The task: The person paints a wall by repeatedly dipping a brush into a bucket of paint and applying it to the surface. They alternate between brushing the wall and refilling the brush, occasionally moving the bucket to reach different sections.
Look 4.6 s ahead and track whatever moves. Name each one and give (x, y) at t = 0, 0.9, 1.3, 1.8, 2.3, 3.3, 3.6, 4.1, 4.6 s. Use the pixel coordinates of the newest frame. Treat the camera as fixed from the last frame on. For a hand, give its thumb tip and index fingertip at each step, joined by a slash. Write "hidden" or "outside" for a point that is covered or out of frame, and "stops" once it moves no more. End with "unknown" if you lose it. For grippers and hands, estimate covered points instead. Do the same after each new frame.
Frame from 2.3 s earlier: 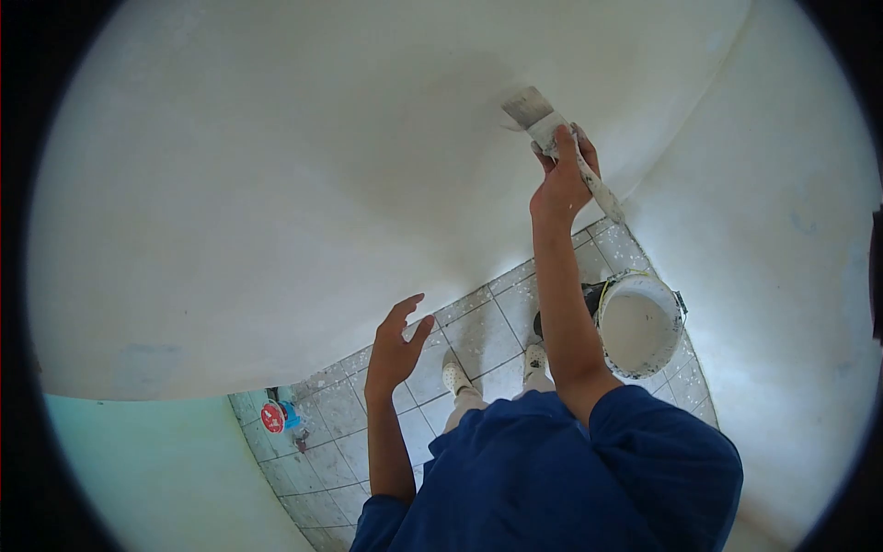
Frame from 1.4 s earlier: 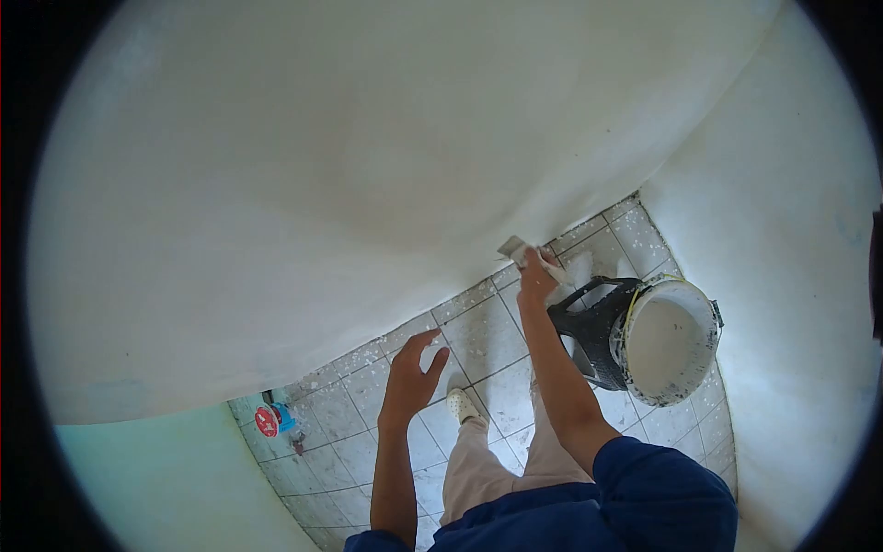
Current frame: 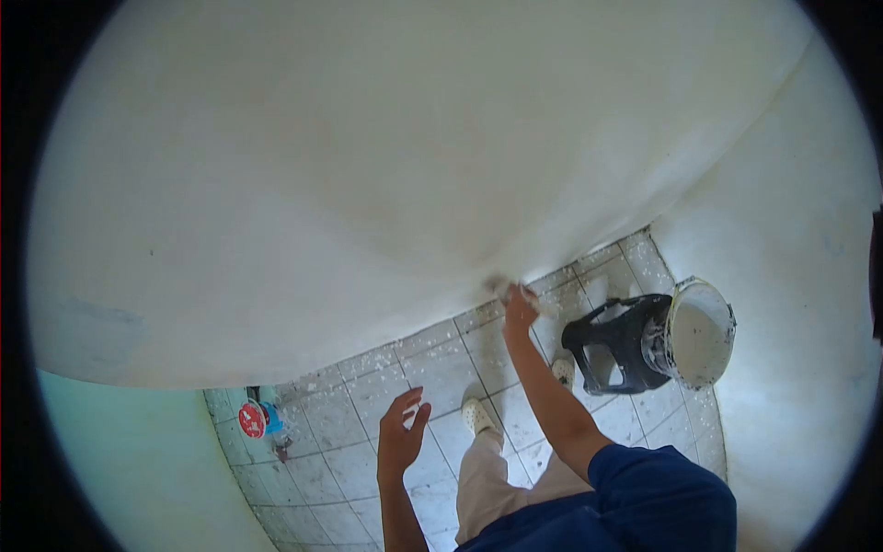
paintbrush: (516, 293) (672, 337) (704, 328) (690, 324) (733, 315) (628, 259) (634, 227) (596, 231) (558, 270)
left hand: (428, 406)/(420, 391) (542, 383)/(535, 371) (679, 343)/(670, 322) (676, 348)/(656, 323) (654, 349)/(637, 327) (490, 356)/(481, 343) (524, 311)/(518, 301) (522, 297)/(518, 289) (515, 301)/(510, 292)
right hand: (510, 278)/(518, 276) (674, 335)/(677, 333) (699, 325)/(700, 321) (685, 322)/(684, 318) (733, 305)/(727, 299) (632, 251)/(635, 252) (639, 219)/(644, 218) (602, 226)/(605, 223) (561, 263)/(566, 262)

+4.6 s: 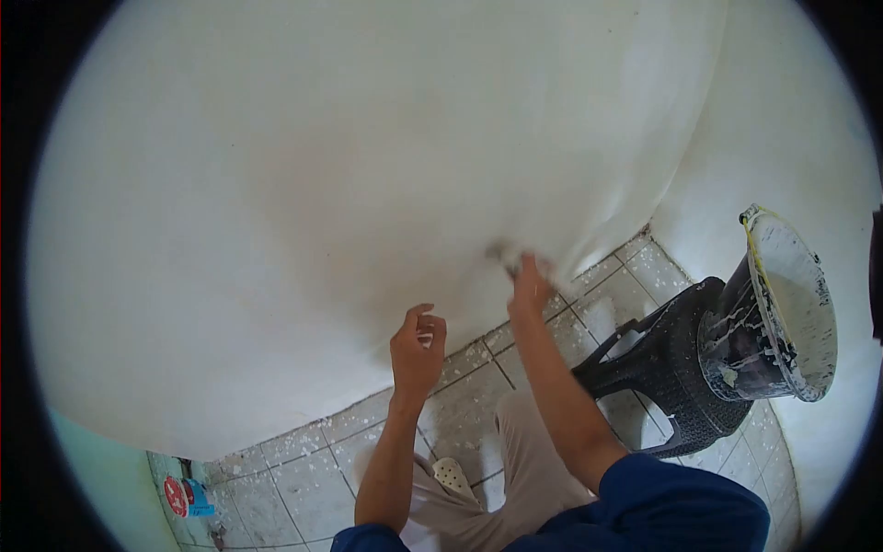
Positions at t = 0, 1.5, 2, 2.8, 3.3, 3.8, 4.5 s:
paintbrush: (524, 268) (516, 84) (483, 218) (443, 140) (438, 249) (459, 338) (567, 313)
left hand: (442, 322)/(432, 308) (408, 314)/(401, 305) (398, 311)/(393, 304) (388, 314)/(382, 305) (360, 317)/(358, 311) (311, 338)/(322, 330) (467, 354)/(465, 343)
right hand: (526, 251)/(537, 254) (512, 79)/(533, 80) (480, 198)/(494, 199) (439, 134)/(456, 134) (433, 230)/(444, 230) (455, 327)/(464, 327) (564, 297)/(574, 300)

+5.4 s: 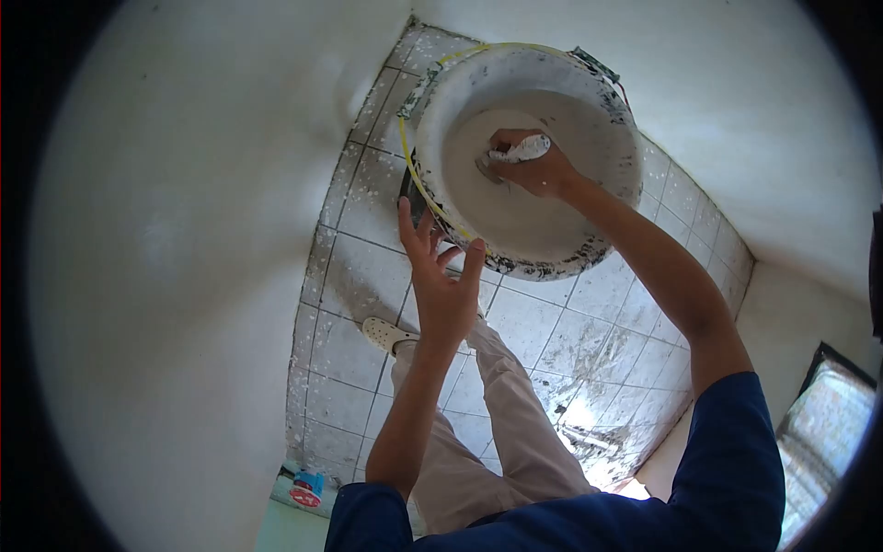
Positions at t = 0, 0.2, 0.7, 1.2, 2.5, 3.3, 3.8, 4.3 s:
paintbrush: (513, 155) (519, 150) (582, 141) (294, 282) (284, 310) (271, 322) (262, 355) (231, 397)
left hand: (479, 243)/(404, 203) (483, 240)/(406, 205) (482, 250)/(409, 216) (333, 390)/(304, 375) (263, 393)/(255, 391) (265, 402)/(257, 401) (252, 415)/(247, 414) (252, 416)/(246, 415)
right hand: (492, 168)/(494, 154) (496, 161)/(497, 150) (583, 128)/(576, 122) (307, 288)/(294, 269) (279, 309)/(281, 302) (267, 325)/(267, 314) (257, 358)/(257, 347) (229, 401)/(227, 390)

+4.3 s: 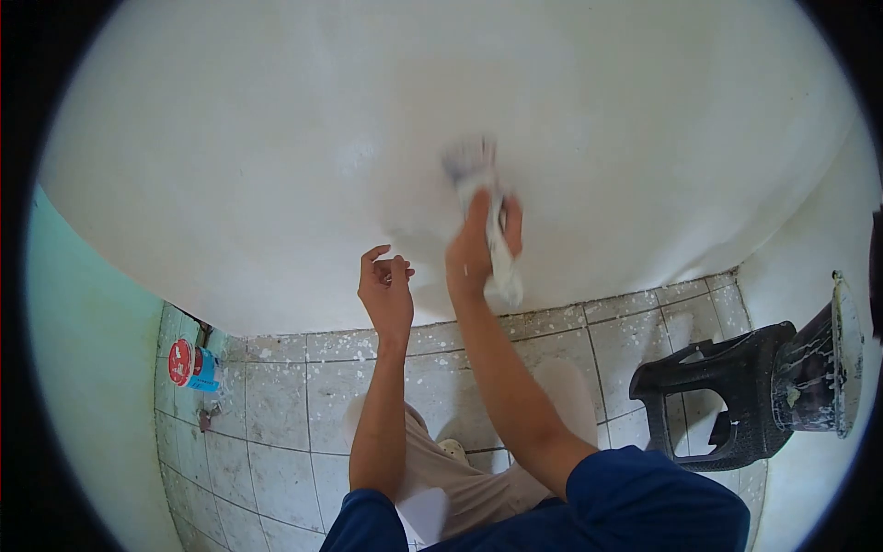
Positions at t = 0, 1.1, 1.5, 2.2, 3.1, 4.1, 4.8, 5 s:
paintbrush: (483, 204) (663, 161) (547, 319) (517, 318) (470, 319) (489, 322) (484, 352) (471, 271)
left hand: (398, 257)/(391, 248) (472, 272)/(464, 258) (453, 263)/(444, 250) (454, 322)/(438, 322) (417, 350)/(408, 343) (450, 335)/(437, 323) (413, 321)/(403, 325) (415, 322)/(400, 319)
right hand: (485, 196)/(491, 197) (674, 141)/(679, 147) (548, 301)/(548, 301) (519, 310)/(522, 310) (466, 309)/(474, 308) (491, 314)/(495, 315) (475, 335)/(479, 336) (466, 252)/(473, 250)

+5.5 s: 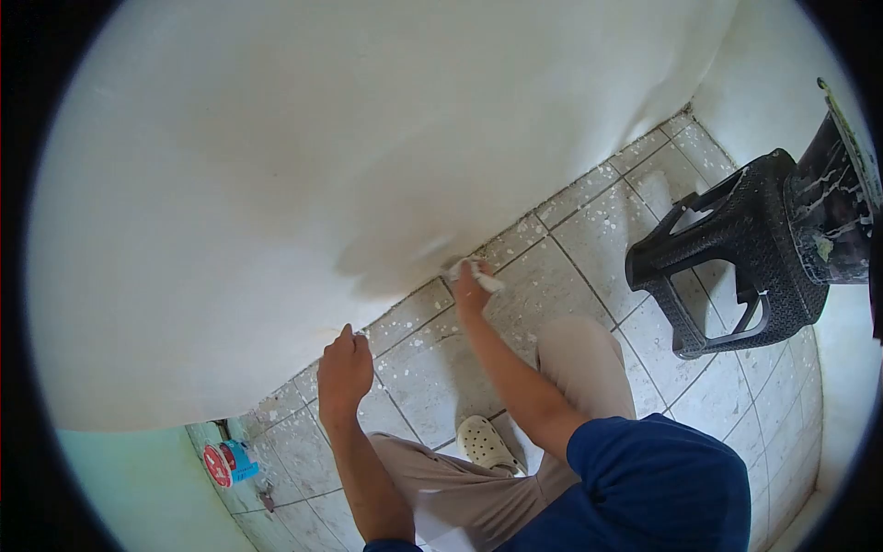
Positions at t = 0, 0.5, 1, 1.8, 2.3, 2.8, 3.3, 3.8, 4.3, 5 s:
paintbrush: (473, 273) (476, 169) (565, 267) (866, 191) (869, 199) hidden hidden hidden hidden hidden
left hand: (357, 337)/(348, 331) (372, 335)/(361, 324) (446, 363)/(445, 345) unknown
right hand: (464, 261)/(472, 257) (469, 158)/(478, 150) (548, 243)/(558, 242) (861, 182)/(854, 169) unknown

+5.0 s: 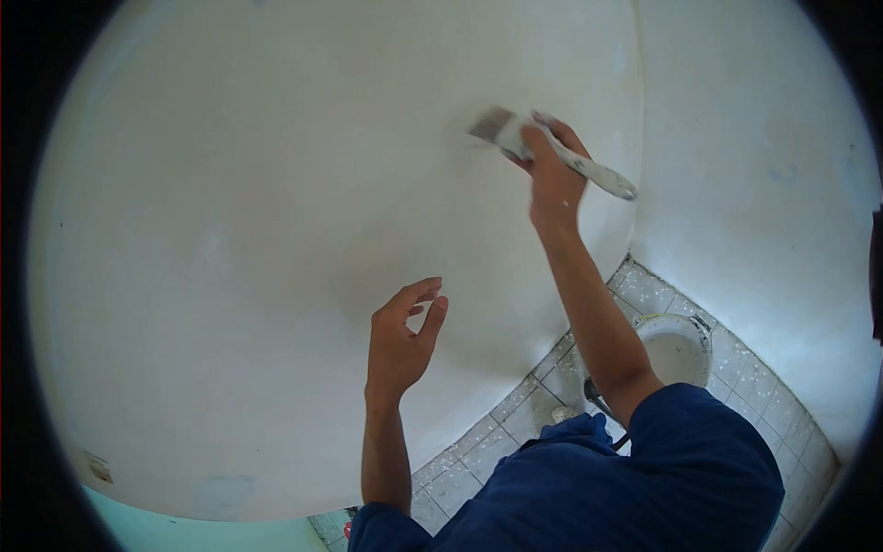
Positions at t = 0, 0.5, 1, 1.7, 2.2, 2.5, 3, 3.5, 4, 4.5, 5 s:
paintbrush: (538, 148) (536, 217) (551, 272) (538, 275) (543, 215) (528, 83) (555, 270) outside (565, 275) (668, 345) (730, 425)
left hand: (443, 299)/(439, 284) (433, 293)/(426, 283) (461, 312)/(450, 300) (438, 321)/(426, 311) (466, 316)/(455, 305) (455, 316)/(444, 306) (446, 331)/(434, 322) (442, 324)/(430, 314) (440, 324)/(429, 316) (440, 476)/(434, 469) (499, 537)/(492, 527)
right hand: (530, 128)/(533, 119) (525, 207)/(532, 205) (543, 252)/(546, 251) (527, 262)/(532, 260) (532, 205)/(541, 203) (518, 63)/(528, 62) (548, 257)/(551, 255) outside (565, 263)/(568, 262) (666, 332)/(664, 329) (735, 416)/(729, 412)

